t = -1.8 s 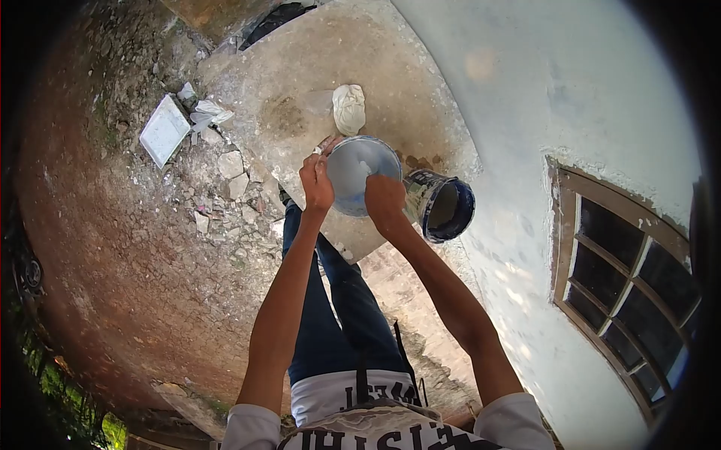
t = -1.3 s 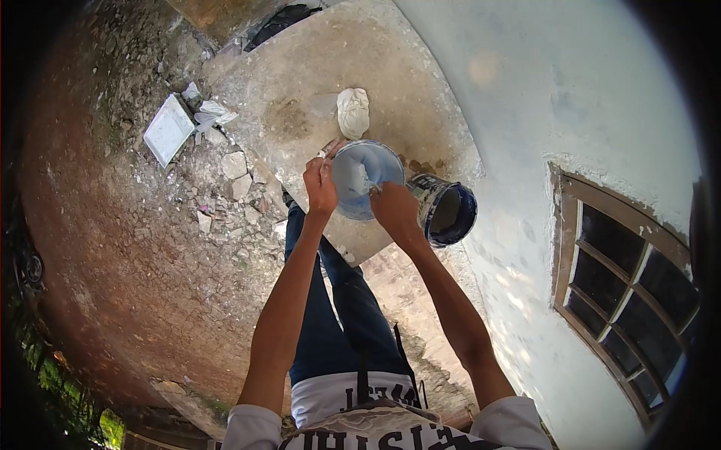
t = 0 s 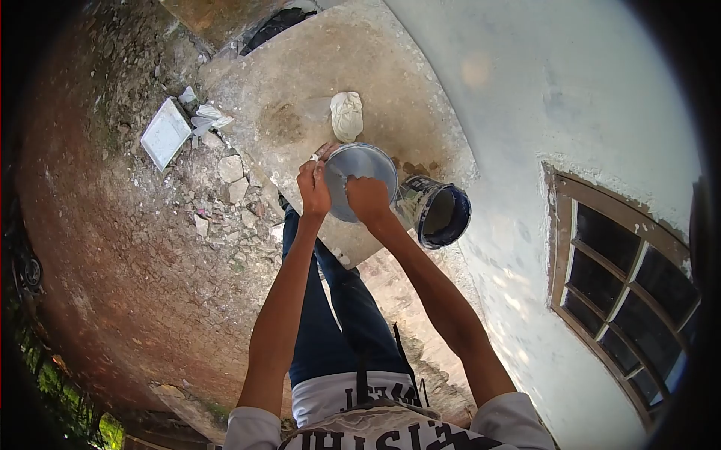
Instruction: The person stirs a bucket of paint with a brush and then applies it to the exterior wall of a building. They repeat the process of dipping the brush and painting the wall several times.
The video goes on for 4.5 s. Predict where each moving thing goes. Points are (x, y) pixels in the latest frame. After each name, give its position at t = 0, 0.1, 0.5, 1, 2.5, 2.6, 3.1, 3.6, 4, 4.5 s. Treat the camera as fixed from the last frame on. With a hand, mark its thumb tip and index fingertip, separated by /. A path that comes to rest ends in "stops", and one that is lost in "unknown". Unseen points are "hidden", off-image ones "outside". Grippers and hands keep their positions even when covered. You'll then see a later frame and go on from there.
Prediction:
paint-covered putty knife: (347, 180) (344, 196) (363, 171) (349, 188) (374, 219) (381, 219) (379, 219) (387, 223) (384, 228) (377, 236)
left hand: (320, 164)/(324, 167) (320, 165)/(323, 169) (322, 164)/(324, 169) (322, 164)/(324, 169) (341, 233)/(322, 186) (339, 233)/(320, 182) (336, 230)/(319, 179) (335, 229)/(319, 178) (328, 225)/(326, 177) (331, 227)/(350, 174)
right hand: (353, 188)/(355, 190) (355, 200)/(356, 202) (376, 189)/(377, 190) (356, 194)/(360, 194) (388, 257)/(393, 245) (384, 256)/(390, 245) (385, 254)/(388, 252) (387, 258)/(389, 259) (394, 258)/(394, 265) (400, 263)/(409, 268)

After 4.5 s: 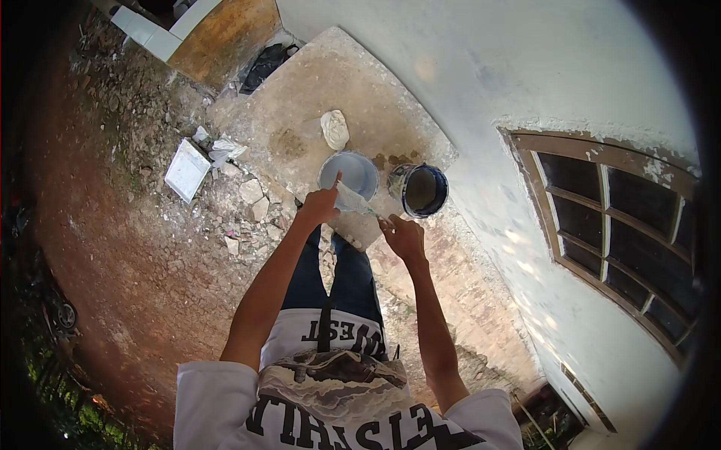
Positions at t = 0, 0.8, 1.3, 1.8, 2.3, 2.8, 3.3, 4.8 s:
paint-covered putty knife: (363, 207) (364, 198) (365, 194) (366, 195) (368, 196) (368, 197) (366, 184) (344, 187)
left hand: (333, 209)/(339, 170) (332, 212)/(337, 175) (335, 211)/(329, 197) (332, 207)/(325, 189) (342, 192)/(328, 195) (340, 193)/(330, 192) (334, 210)/(332, 185) (331, 207)/(325, 184)
right hand: (382, 222)/(392, 227) (376, 220)/(384, 227) (372, 217)/(381, 221) (375, 218)/(383, 223) (379, 216)/(386, 223) (379, 215)/(386, 223) (372, 200)/(380, 203) (353, 193)/(356, 195)

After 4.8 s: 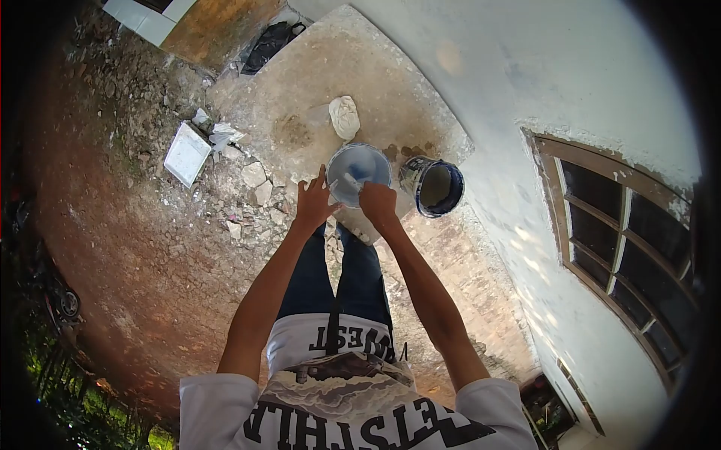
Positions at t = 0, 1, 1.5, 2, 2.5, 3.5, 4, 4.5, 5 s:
light blue paint bucket: (358, 175) (358, 175) (358, 175) (357, 183) (391, 213) (495, 285) (515, 295) (521, 301) (526, 301)
paint-covered putty knife: (355, 184) (358, 171) (371, 175) (371, 196) (408, 224) (512, 302) (521, 324) (531, 313) (538, 329)
left hand: (340, 205)/(334, 180) (342, 208)/(323, 171) (339, 197)/(326, 177) (333, 192)/(326, 187) (365, 223)/(356, 217) (485, 311)/(484, 294) (512, 313)/(507, 309) (516, 319)/(509, 316) (525, 317)/(519, 314)
right hand: (364, 191)/(367, 193) (361, 184)/(364, 183) (375, 189)/(378, 190) (378, 219)/(385, 221) (400, 241)/(406, 241) (499, 317)/(508, 309) (522, 333)/(518, 327) (524, 324)/(529, 317) (524, 342)/(533, 334)

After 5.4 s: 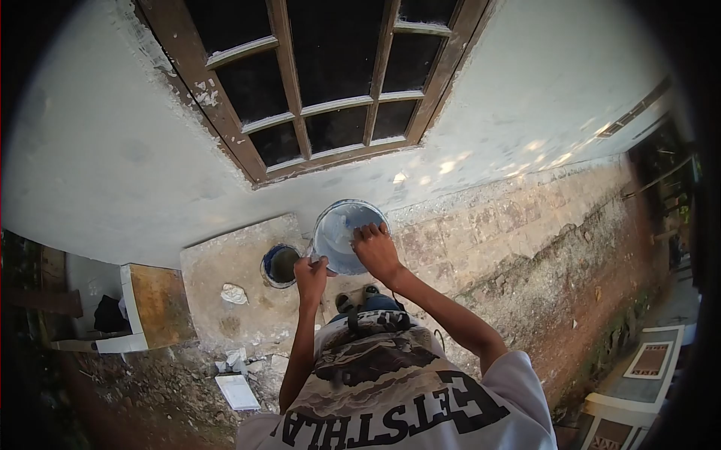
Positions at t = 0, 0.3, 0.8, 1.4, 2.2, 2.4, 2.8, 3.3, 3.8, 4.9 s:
light blue paint bucket: (350, 236) (348, 237) (367, 220) (412, 187) (416, 176) (414, 178) (413, 169) (401, 163) (400, 166) (407, 170)
paint-covered putty knife: (353, 231) (355, 225) (379, 213) (424, 175) (418, 171) (415, 186) (413, 158) (409, 143) (406, 167) (406, 163)
left hand: (325, 258)/(324, 265) (324, 259)/(322, 266) (345, 244)/(340, 244) (399, 210)/(393, 209) (406, 207)/(402, 209) (405, 208)/(402, 212) (405, 200)/(402, 206) (393, 194)/(390, 201) (392, 200)/(393, 209) (395, 200)/(396, 211)
right hand: (361, 244)/(358, 235) (362, 246)/(363, 238) (392, 234)/(386, 219) (445, 189)/(434, 177) (434, 185)/(428, 176) (436, 195)/(428, 188) (430, 170)/(424, 163) (434, 157)/(427, 150) (424, 175)/(421, 167) (420, 176)/(415, 171)

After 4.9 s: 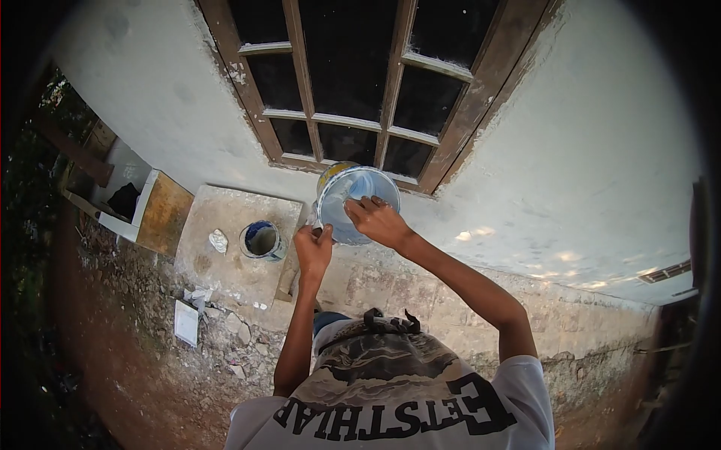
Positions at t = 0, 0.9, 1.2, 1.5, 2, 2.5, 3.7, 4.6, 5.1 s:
light blue paint bucket: (357, 204) (357, 208) (360, 210) (365, 209) (361, 207) (362, 211) (378, 219) (366, 211) (366, 214)
paint-covered putty knife: (354, 196) (356, 208) (359, 196) (368, 195) (368, 197) (354, 220) (376, 207) (376, 204) (368, 211)
left hand: (328, 225)/(326, 236) (328, 229)/(325, 235) (332, 230)/(329, 238) (338, 230)/(335, 238) (335, 232)/(333, 239) (334, 236)/(334, 242) (349, 244)/(344, 257) (342, 238)/(343, 242) (339, 241)/(336, 245)
right hand: (362, 214)/(359, 207) (375, 225)/(370, 215) (376, 219)/(372, 210) (380, 217)/(381, 211) (369, 203)/(375, 211) (354, 231)/(363, 229) (359, 220)/(368, 215) (370, 216)/(377, 217) (368, 226)/(378, 228)

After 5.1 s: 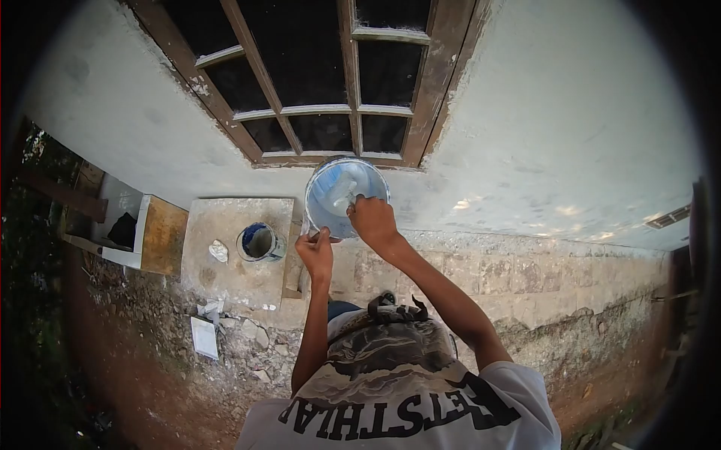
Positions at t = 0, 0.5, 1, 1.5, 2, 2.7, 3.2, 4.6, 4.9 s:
light blue paint bucket: (347, 197) (350, 196) (353, 195) (352, 196) (352, 198) (350, 203) (348, 219) stops
paint-covered putty knife: (347, 193) (357, 187) (353, 183) (356, 189) (348, 202) (363, 221) (351, 231) (349, 218) (348, 236)
left hand: (325, 229)/(322, 234) (328, 228)/(328, 234) (331, 228)/(332, 233) (330, 228)/(330, 242) (328, 230)/(327, 242) (328, 235)/(326, 245) (330, 248)/(328, 253) stops
right hand: (350, 209)/(361, 209) (352, 201)/(364, 202) (354, 194)/(366, 200) (354, 208)/(367, 206) (353, 219)/(359, 206) (369, 228)/(382, 234) (356, 237)/(367, 240) (345, 228)/(356, 233) (352, 239)/(364, 242)

